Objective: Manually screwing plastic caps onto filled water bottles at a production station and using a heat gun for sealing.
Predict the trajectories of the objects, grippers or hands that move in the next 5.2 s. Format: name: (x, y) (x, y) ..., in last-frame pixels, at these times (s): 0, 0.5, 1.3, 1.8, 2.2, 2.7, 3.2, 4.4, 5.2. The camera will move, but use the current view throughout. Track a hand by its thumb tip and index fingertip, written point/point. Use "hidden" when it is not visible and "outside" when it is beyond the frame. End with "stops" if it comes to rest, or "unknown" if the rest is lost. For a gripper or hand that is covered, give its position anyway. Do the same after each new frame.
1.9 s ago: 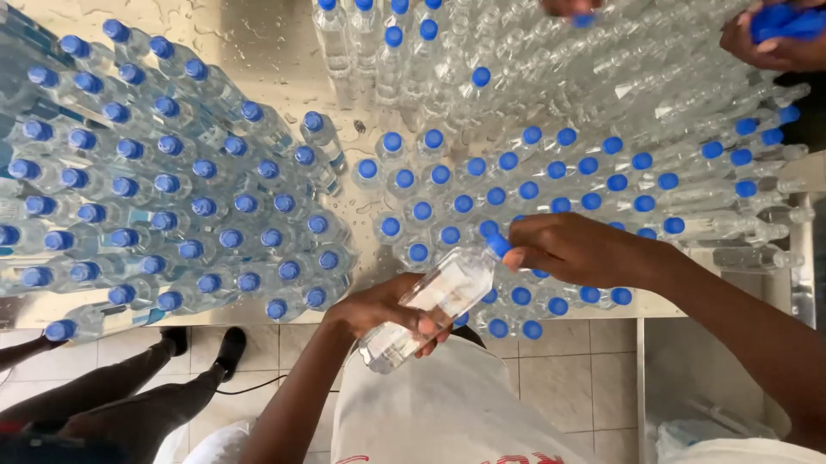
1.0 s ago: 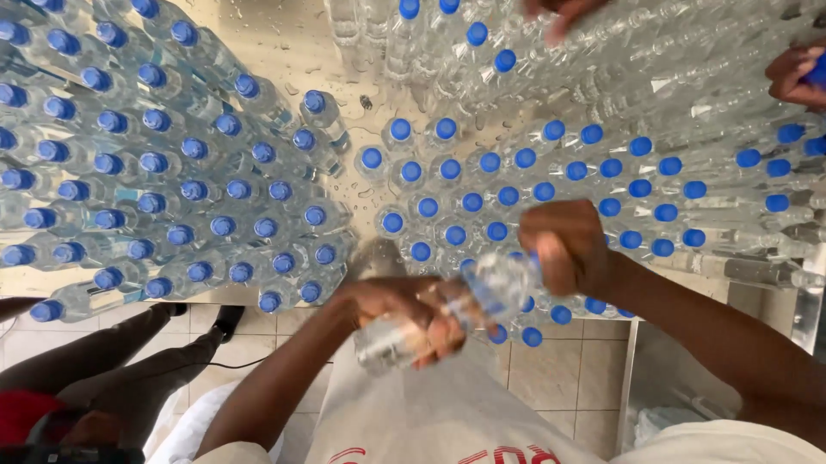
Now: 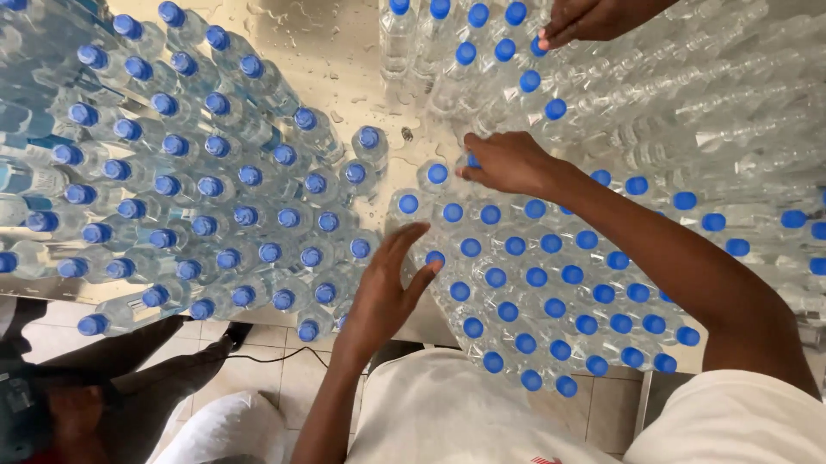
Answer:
clear water bottle with blue cap: (467, 174) (505, 184) stops
clear water bottle with blue cap: hidden hidden (502, 241) (508, 258) (506, 295) (503, 325) (505, 286) hidden (471, 155)
clear water bottle with blue cap: hidden hidden hidden hidden hidden hidden hidden (399, 28) (484, 244)
left hand: (440, 268)/(428, 226) (420, 265)/(412, 227) (525, 260)/(520, 238) (525, 282)/(524, 256) (509, 336)/(525, 298) (510, 364)/(527, 341) (501, 329)/(507, 288) (419, 293)/(409, 245) (508, 246)/(496, 209)

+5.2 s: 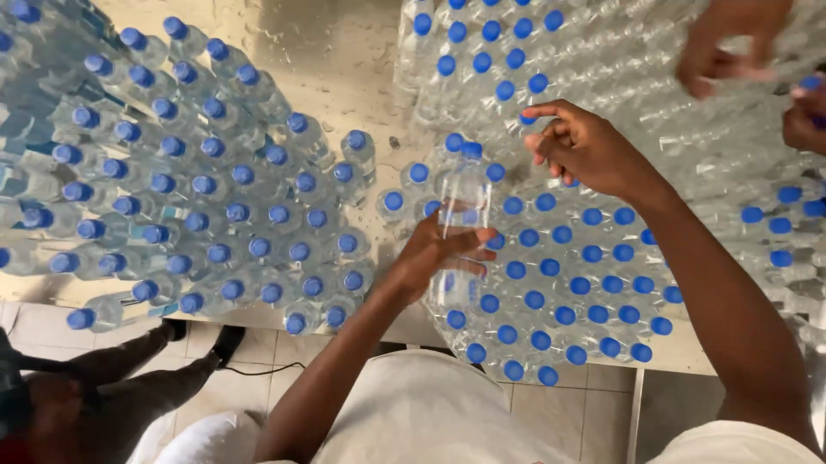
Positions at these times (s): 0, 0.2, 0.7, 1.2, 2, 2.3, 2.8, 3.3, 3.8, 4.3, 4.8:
clear water bottle with blue cap: (462, 229) (463, 232) (464, 282) (477, 348) (404, 120) (415, 160) (426, 158) stops
clear water bottle with blue cap: (439, 95) (439, 95) (439, 95) (439, 95) (439, 95) (439, 95) (407, 77) (487, 239) (497, 252) (472, 296) (477, 341)
left hand: (485, 233)/(475, 204) (483, 232)/(476, 208) (474, 301)/(494, 261) (468, 365)/(510, 364) (418, 161)/(392, 101) (359, 261)/(341, 213) (387, 249)/(373, 205) (510, 238)/(508, 220) (516, 260)/(516, 244) (483, 318)/(506, 294) (472, 361)/(507, 365)
right hand: (532, 146)/(521, 120) (538, 163)/(530, 148) (514, 216)/(506, 211) (563, 345)/(558, 294) (408, 106)/(418, 91) (415, 157)/(422, 143) (405, 49)/(418, 38) (530, 161)/(526, 142) (558, 194)/(539, 176) (551, 249)/(537, 221) (566, 332)/(558, 295)

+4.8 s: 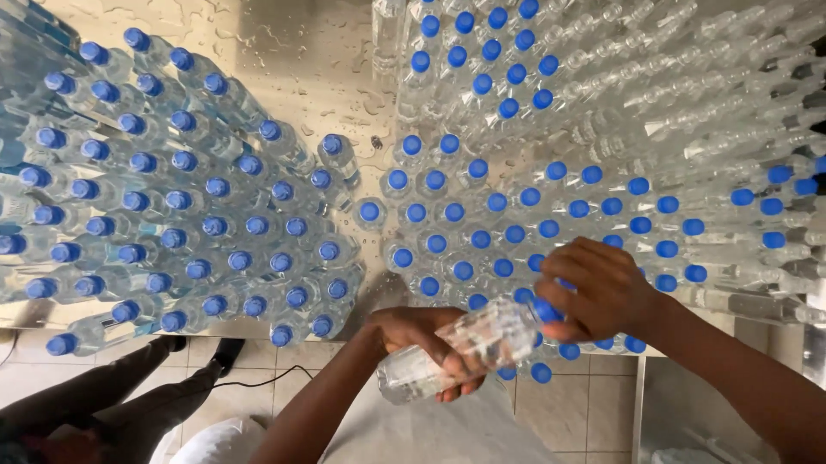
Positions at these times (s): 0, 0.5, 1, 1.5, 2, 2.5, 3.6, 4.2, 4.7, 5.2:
clear water bottle with blue cap: (461, 349) (499, 242) (360, 84) (377, 155) (379, 163) stops
clear water bottle with blue cap: (416, 93) (416, 93) (416, 93) (416, 93) (409, 86) (411, 106) (484, 264) (475, 382) (460, 264) (539, 145)
left hand: (457, 371)/(495, 370) (499, 253)/(517, 208) (381, 161)/(337, 106) (360, 236)/(339, 203) (378, 259)/(372, 227) (415, 219)/(403, 180) (493, 257)/(498, 251) (457, 381)/(507, 390) (460, 280)/(481, 224) (495, 196)/(480, 120)
right hand: (552, 336)/(544, 295) (568, 192)/(578, 227) (371, 36)/(384, 41) (373, 144)/(377, 130) (402, 55)/(413, 52) (405, 91)/(414, 79) (540, 209)/(519, 182) (564, 376)/(557, 320) (520, 205)/(534, 235) (561, 140)/(573, 117)

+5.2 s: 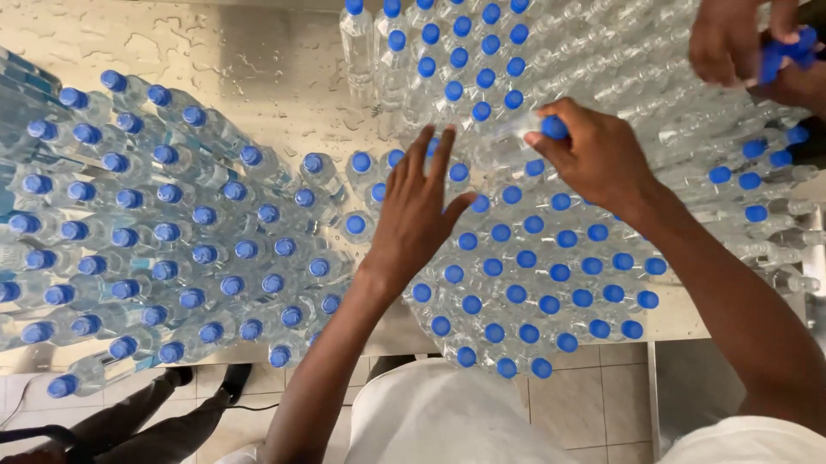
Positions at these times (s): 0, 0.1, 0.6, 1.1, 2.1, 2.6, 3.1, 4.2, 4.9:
clear water bottle with blue cap: (510, 146) (502, 169) (486, 173) stops
clear water bottle with blue cap: (472, 133) (472, 133) (468, 136) (497, 210) (469, 280) (461, 318) (407, 180) (362, 146) (362, 146)
clear water bottle with blue cap: (359, 52) (359, 52) (359, 52) (359, 52) (359, 52) (359, 52) (359, 52) (364, 53) (438, 250)
left hand: (474, 198)/(451, 127) (436, 222)/(415, 165) (426, 247)/(409, 200) (504, 256)/(489, 189) (489, 313)/(489, 275) (458, 342)/(473, 336) (396, 174)/(410, 153) (327, 277)/(303, 235) (439, 294)/(444, 230)
right hand: (531, 139)/(541, 115) (500, 162)/(504, 142) (468, 126)/(478, 106) (530, 200)/(519, 163) (516, 228)/(532, 235) (532, 265)/(540, 272) (459, 156)/(495, 170) (332, 14)/outside (482, 210)/(463, 186)

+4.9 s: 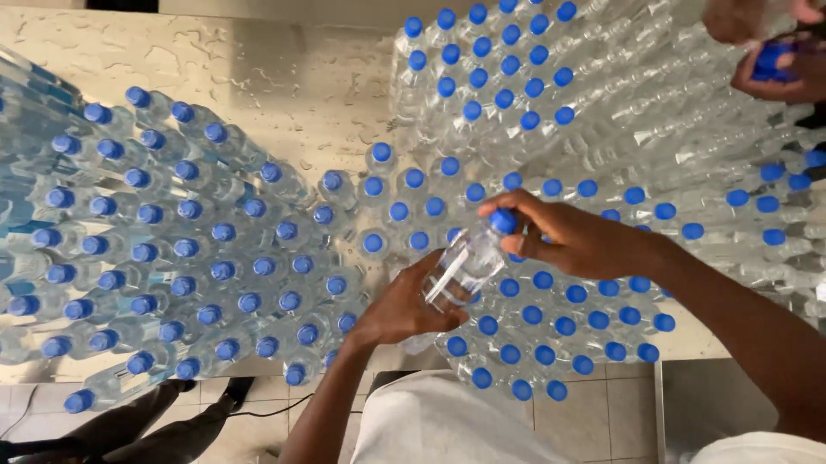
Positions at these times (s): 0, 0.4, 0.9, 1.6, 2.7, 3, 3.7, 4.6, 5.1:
clear water bottle with blue cap: (458, 277) (461, 307) (468, 401) (474, 159) (418, 163) stops
clear water bottle with blue cap: (440, 115) (440, 115) (440, 115) (440, 115) (425, 118) (464, 196) (467, 294) (454, 274) (400, 94)
left hand: (459, 322)/(464, 256) (458, 350)/(473, 294) (447, 431)/(488, 417) (461, 193)/(479, 119) (413, 253)/(401, 209) (476, 239)/(430, 141) (483, 318)/(484, 296) (454, 305)/(445, 248) (405, 157)/(357, 70)
right hand: (506, 241)/(485, 214) (533, 278)/(500, 243) (569, 435)/(555, 362) (522, 118)/(507, 124) (422, 95)/(433, 92) (495, 198)/(484, 156) (520, 248)/(510, 234) (503, 226)/(529, 241) (407, 52)/(422, 43)

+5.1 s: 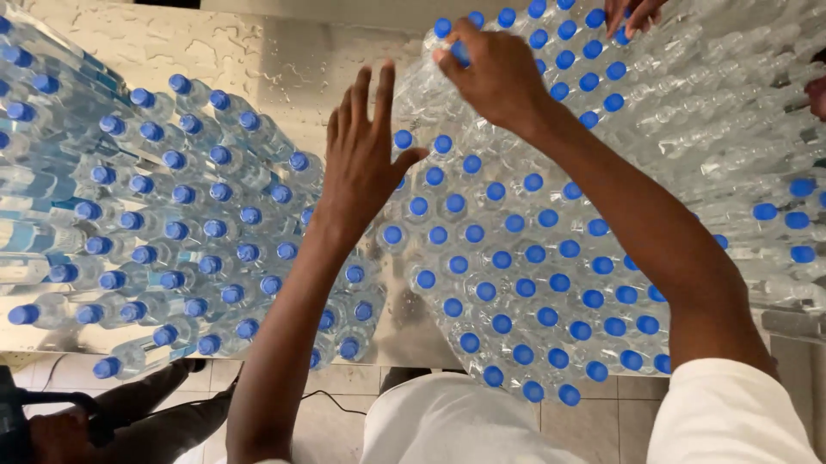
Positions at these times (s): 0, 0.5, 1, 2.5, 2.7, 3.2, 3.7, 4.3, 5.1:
clear water bottle with blue cap: (426, 90) (420, 128) stops
clear water bottle with blue cap: (436, 90) (435, 86) (458, 110) (478, 215) (443, 89) (394, 128) stops
clear water bottle with blue cap: (432, 52) (432, 52) (432, 52) (432, 52) (432, 52) (432, 52) (432, 52) (452, 94) (492, 179)
labelled water bottle with blue cap: (361, 186) (361, 186) (361, 186) (361, 186) (361, 186) (361, 186) (354, 186) (335, 172) (335, 172)
labelled water bottle with blue cap: (360, 278) (360, 278) (360, 278) (360, 278) (360, 278) (360, 278) (362, 268) (358, 258) hidden
left hand: (426, 153)/(386, 65) (368, 293)/(342, 244) (436, 241)/(402, 181) (448, 226)/(478, 181) (449, 148)/(402, 51) (355, 275)/(329, 228) (381, 239)/(382, 228) (361, 239)/(375, 244) (497, 226)/(462, 132)
right hand: (434, 50)/(449, 42) (418, 85)/(428, 74) (475, 118)/(471, 88) (526, 162)/(515, 190) (457, 57)/(459, 56) (393, 122)/(389, 106) (368, 190)/(344, 171) (393, 50)/(374, 62) (535, 157)/(521, 132)

